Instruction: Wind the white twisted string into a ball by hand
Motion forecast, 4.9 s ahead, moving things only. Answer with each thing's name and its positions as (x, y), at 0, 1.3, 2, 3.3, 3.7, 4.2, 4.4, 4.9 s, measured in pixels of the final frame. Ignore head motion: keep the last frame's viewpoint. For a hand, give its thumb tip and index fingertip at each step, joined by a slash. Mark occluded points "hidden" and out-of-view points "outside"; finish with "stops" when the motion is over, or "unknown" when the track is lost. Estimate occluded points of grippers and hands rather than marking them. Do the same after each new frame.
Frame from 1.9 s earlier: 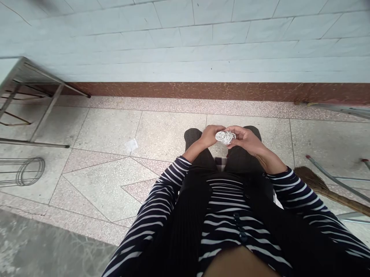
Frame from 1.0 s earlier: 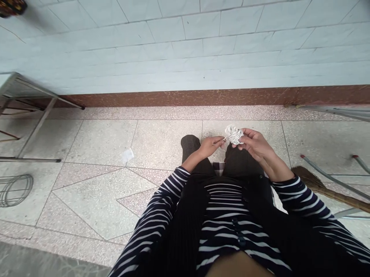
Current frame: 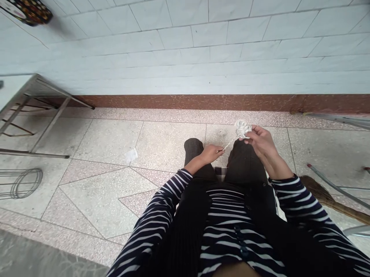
ball of white twisted string: (242, 129) (237, 140) (230, 143) (234, 135) (246, 112) (237, 120) (236, 119) (225, 143)
left hand: (223, 151)/(221, 156) (230, 140)/(229, 147) (226, 134)/(227, 139) (227, 128)/(226, 135) (229, 136)/(224, 142) (222, 133)/(220, 139) (225, 140)/(221, 146) (223, 136)/(222, 140)
right hand: (240, 134)/(245, 130) (236, 145)/(237, 137) (229, 151)/(234, 141) (234, 143)/(233, 135) (242, 121)/(246, 113) (234, 127)/(237, 122) (232, 125)/(238, 118) (227, 147)/(227, 141)

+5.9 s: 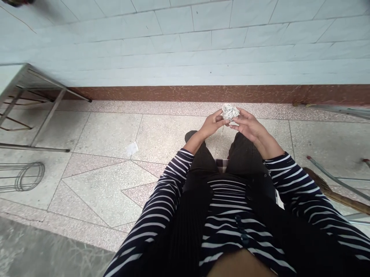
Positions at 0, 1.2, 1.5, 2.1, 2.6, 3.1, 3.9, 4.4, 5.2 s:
ball of white twisted string: (230, 112) (236, 117) (245, 104) (231, 126) (233, 111) (235, 123) (231, 126) (227, 130) (245, 76)
left hand: (234, 118)/(233, 112) (231, 119)/(233, 123) (231, 131)/(226, 137) (226, 114)/(224, 120) (225, 112)/(225, 117) (227, 123)/(223, 129) (224, 121)/(225, 125) (223, 120)/(222, 125) (222, 117)/(222, 115)
right hand: (230, 118)/(230, 109) (236, 121)/(239, 115) (241, 113)/(245, 106) (233, 128)/(235, 120) (232, 114)/(235, 109) (236, 127)/(237, 121) (234, 130)/(234, 123) (233, 133)/(233, 127) (244, 79)/(255, 81)

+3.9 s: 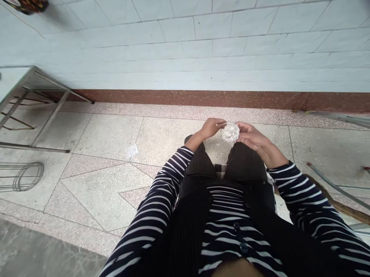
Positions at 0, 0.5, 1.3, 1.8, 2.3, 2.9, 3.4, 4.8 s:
ball of white twisted string: (230, 132) (226, 135) (244, 85) (242, 80) (237, 76) (262, 47) (245, 82) (240, 120)
left hand: (224, 127)/(224, 131) (222, 126)/(221, 131) (221, 123)/(222, 121) (229, 113)/(230, 103) (237, 107)/(236, 107) (221, 136)/(221, 137) (235, 126)/(233, 133) (234, 127)/(234, 130)
right hand: (233, 137)/(234, 129) (232, 139)/(232, 133) (243, 88)/(253, 90) (237, 86)/(251, 84) (235, 77)/(248, 78) (256, 57)/(276, 50) (241, 91)/(253, 82) (242, 124)/(242, 116)

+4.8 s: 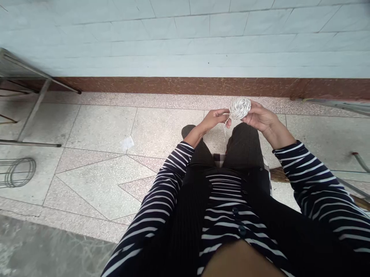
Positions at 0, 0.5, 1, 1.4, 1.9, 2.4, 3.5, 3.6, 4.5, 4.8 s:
ball of white twisted string: (240, 108) (243, 101) (236, 118) (232, 129) (251, 88) (246, 99) (301, 55) (263, 74) (258, 77) (244, 80)
left hand: (233, 116)/(233, 118) (225, 118)/(226, 114) (232, 132)/(227, 138) (226, 106)/(221, 114) (234, 123)/(229, 130) (235, 116)/(231, 123) (216, 122)/(213, 128) (222, 115)/(222, 109) (221, 126)/(222, 122) (237, 114)/(235, 121)
right hand: (242, 112)/(241, 103) (243, 106)/(243, 96) unknown

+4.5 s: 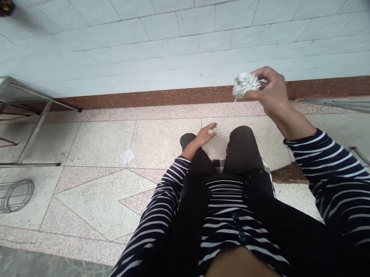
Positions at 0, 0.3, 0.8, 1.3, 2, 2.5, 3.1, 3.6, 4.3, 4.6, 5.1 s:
ball of white twisted string: (246, 85) (233, 88) (227, 129) (242, 94) (237, 138) (240, 139) (239, 129) (250, 113) (227, 140) (253, 94) (230, 140)
left hand: (218, 132)/(218, 127) (232, 119)/(231, 126) (222, 116)/(222, 121) (227, 130)/(228, 134) (217, 128)/(219, 128) (216, 125)/(216, 132) (229, 131)/(232, 121) (220, 133)/(221, 139) (219, 120)/(221, 123) (221, 127)/(222, 132) (223, 123)/(221, 130)
right hand: (237, 95)/(249, 79) (227, 100)/(234, 82) (225, 135)/(225, 125) (235, 105)/(242, 93) (242, 140)/(231, 132) (245, 144)/(234, 134) (244, 133)/(235, 123) (251, 120)/(249, 108) (229, 145)/(228, 134) (246, 106)/(256, 91) (231, 142)/(231, 132)

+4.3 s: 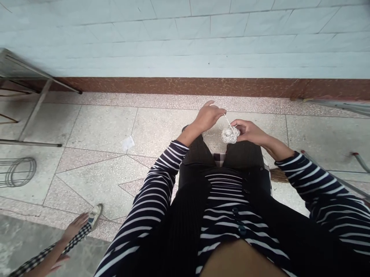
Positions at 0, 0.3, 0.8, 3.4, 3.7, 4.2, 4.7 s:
ball of white twisted string: (230, 135) (264, 87) (233, 134) hidden (262, 36) (242, 107) (258, 86)
left hand: (223, 113)/(225, 117) (224, 121)/(225, 126) (228, 117)/(225, 124) (225, 119)/(227, 119) (247, 94)/(249, 86) (233, 108)/(226, 119) (240, 119)/(232, 128)
right hand: (232, 140)/(231, 128) (255, 99)/(267, 85) (234, 137)/(235, 127) unknown

